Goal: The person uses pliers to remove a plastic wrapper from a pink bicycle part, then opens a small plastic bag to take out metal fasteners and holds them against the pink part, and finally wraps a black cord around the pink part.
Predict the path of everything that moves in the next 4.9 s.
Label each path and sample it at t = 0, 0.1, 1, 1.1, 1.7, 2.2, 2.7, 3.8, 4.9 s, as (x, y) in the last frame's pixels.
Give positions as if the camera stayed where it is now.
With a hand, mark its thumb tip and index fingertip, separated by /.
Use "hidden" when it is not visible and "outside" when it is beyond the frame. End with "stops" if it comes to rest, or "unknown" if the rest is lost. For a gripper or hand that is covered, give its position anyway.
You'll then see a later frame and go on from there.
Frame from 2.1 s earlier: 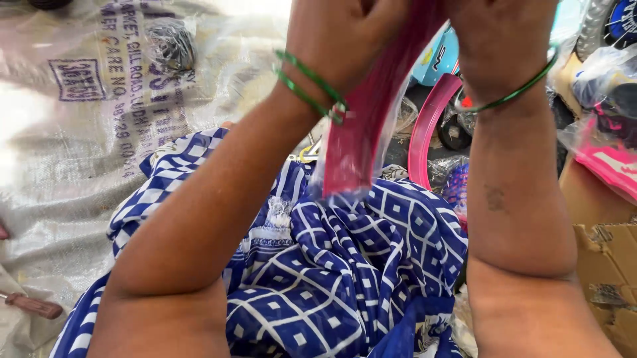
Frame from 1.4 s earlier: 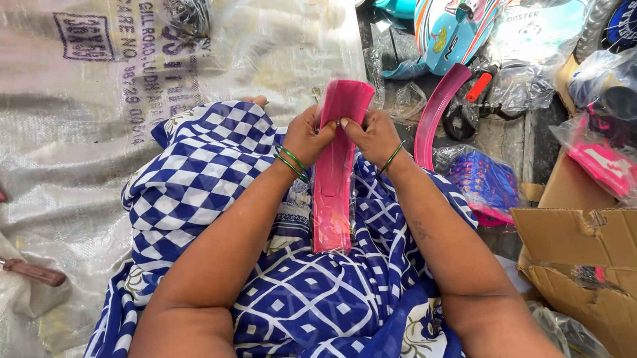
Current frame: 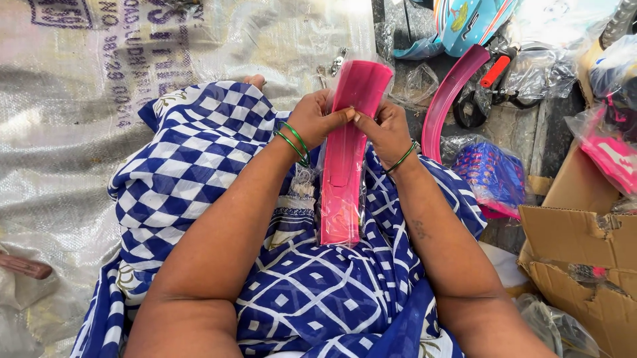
right hand: (356, 117)/(353, 108) (363, 115)/(356, 108) (356, 102)/(355, 98) (359, 102)/(358, 95) (358, 97)/(361, 107) (363, 110)/(362, 115) (360, 112)/(358, 107) (362, 108)/(367, 93) (371, 102)/(372, 94)

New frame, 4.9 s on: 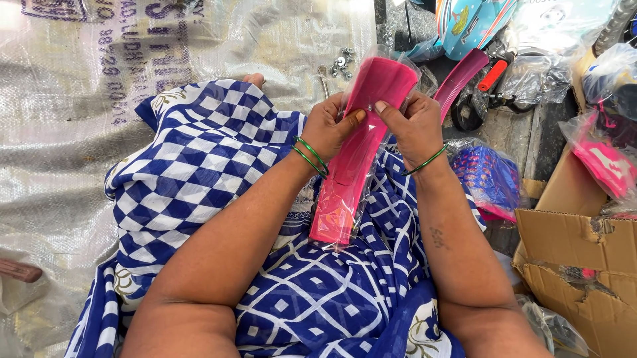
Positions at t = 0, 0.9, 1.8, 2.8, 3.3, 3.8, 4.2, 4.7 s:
pink mudguard in clear plastic wrapper: (356, 151) (403, 193) (422, 159) (353, 148) (348, 144) (348, 143) (345, 149) (349, 144)
small metal bolt: (369, 107) (422, 176) hidden hidden hidden hidden hidden hidden
left hand: (365, 115)/(369, 106) (401, 177)/(428, 156) (403, 149)/(416, 127) (376, 108)/(360, 118) (368, 97)/(358, 107) (365, 94)/(353, 103) stops
right hand: (380, 105)/(380, 97) (411, 192)/(437, 190) (417, 146)/(435, 128) (379, 112)/(378, 109) (364, 118)/(376, 107) (365, 109)/(374, 107) (360, 98)/(372, 95) (363, 105)/(371, 102)

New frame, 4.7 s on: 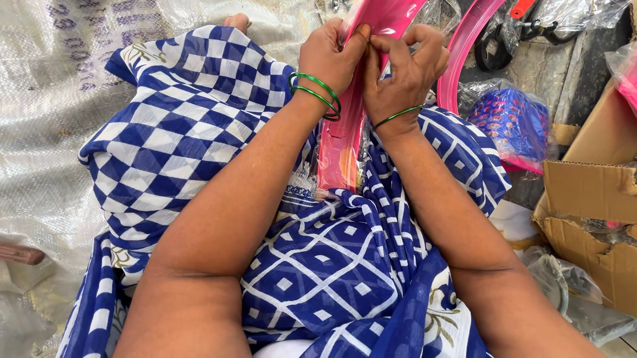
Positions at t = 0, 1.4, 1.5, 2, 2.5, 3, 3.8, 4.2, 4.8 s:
pink mudguard in clear plastic wrapper: (351, 97) (359, 102) (359, 102) (360, 100) (360, 101) (361, 100) (368, 99) stops
left hand: (367, 27)/(356, 43) (377, 45)/(362, 49) (375, 51)/(362, 53) (374, 55)/(367, 55) (374, 53)/(372, 46) (378, 51)/(374, 48) (383, 57)/(384, 50) (385, 60)/(382, 56) (382, 60)/(384, 55)
right hand: (368, 46)/(377, 41) (387, 52)/(395, 39) (393, 49)/(405, 34) (382, 60)/(387, 48) (385, 54)/(390, 49) (387, 54)/(389, 49) (389, 40)/(390, 38) (391, 43)/(388, 45) (392, 58)/(389, 55)

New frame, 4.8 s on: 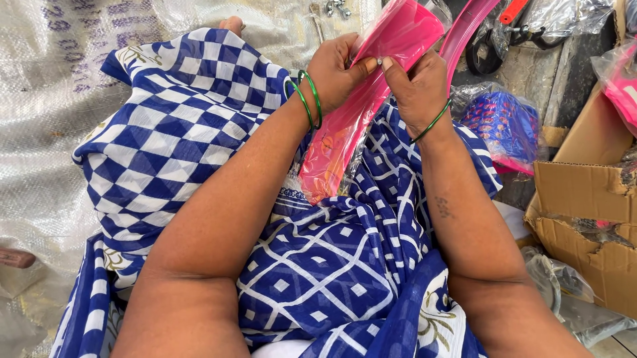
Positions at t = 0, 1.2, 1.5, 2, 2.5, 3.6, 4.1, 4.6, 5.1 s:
left hand: (376, 62)/(378, 58) (385, 60)/(370, 71) (386, 77)/(377, 71) (382, 74)/(376, 69) (384, 72)/(377, 69) (386, 59)/(384, 62) (390, 59)/(384, 66) (387, 53)/(380, 64) (389, 47)/(370, 63)
right hand: (386, 60)/(382, 57) (384, 72)/(381, 57) (390, 75)/(393, 57) (395, 60)/(397, 47) (392, 52)/(396, 48) (402, 54)/(398, 48) (395, 66)/(391, 59) (388, 76)/(443, 44) (380, 69)/(400, 65)

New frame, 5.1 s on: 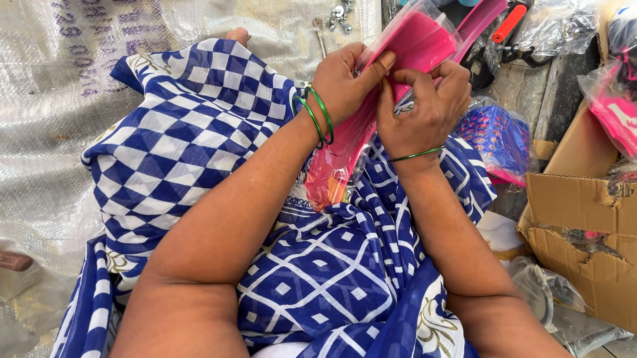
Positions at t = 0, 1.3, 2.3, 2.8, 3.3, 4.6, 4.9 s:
left hand: (391, 61)/(373, 76) (382, 61)/(365, 72) (375, 58)/(353, 70) (379, 67)/(359, 73) (382, 65)/(363, 76) (382, 79)/(373, 74) (379, 78)/(373, 75)
right hand: (382, 81)/(401, 78) (379, 70)/(394, 70) (378, 78)/(386, 74) (387, 95)/(390, 90) (399, 95)/(410, 86) (393, 73)/(417, 48) (389, 83)/(418, 49)

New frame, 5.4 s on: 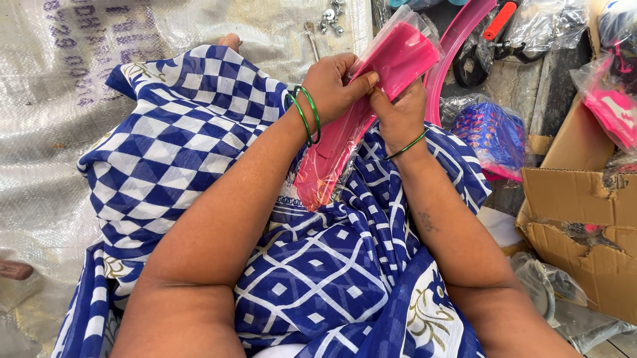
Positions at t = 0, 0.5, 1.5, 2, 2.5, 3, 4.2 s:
pink mudguard in clear plastic wrapper: (356, 114) (353, 114) (356, 119) (355, 120) (274, 110) (327, 140) hidden
left hand: (372, 78)/(361, 84) (368, 70)/(377, 69) (371, 73)/(378, 73) (368, 72)/(371, 77) (279, 50)/(283, 61) (390, 84)/(387, 91) (521, 154)/(512, 154)
right hand: (369, 85)/(378, 67) (380, 75)/(383, 68) (379, 80)/(380, 70) (380, 78)/(384, 71) (469, 170)/(483, 154) unknown

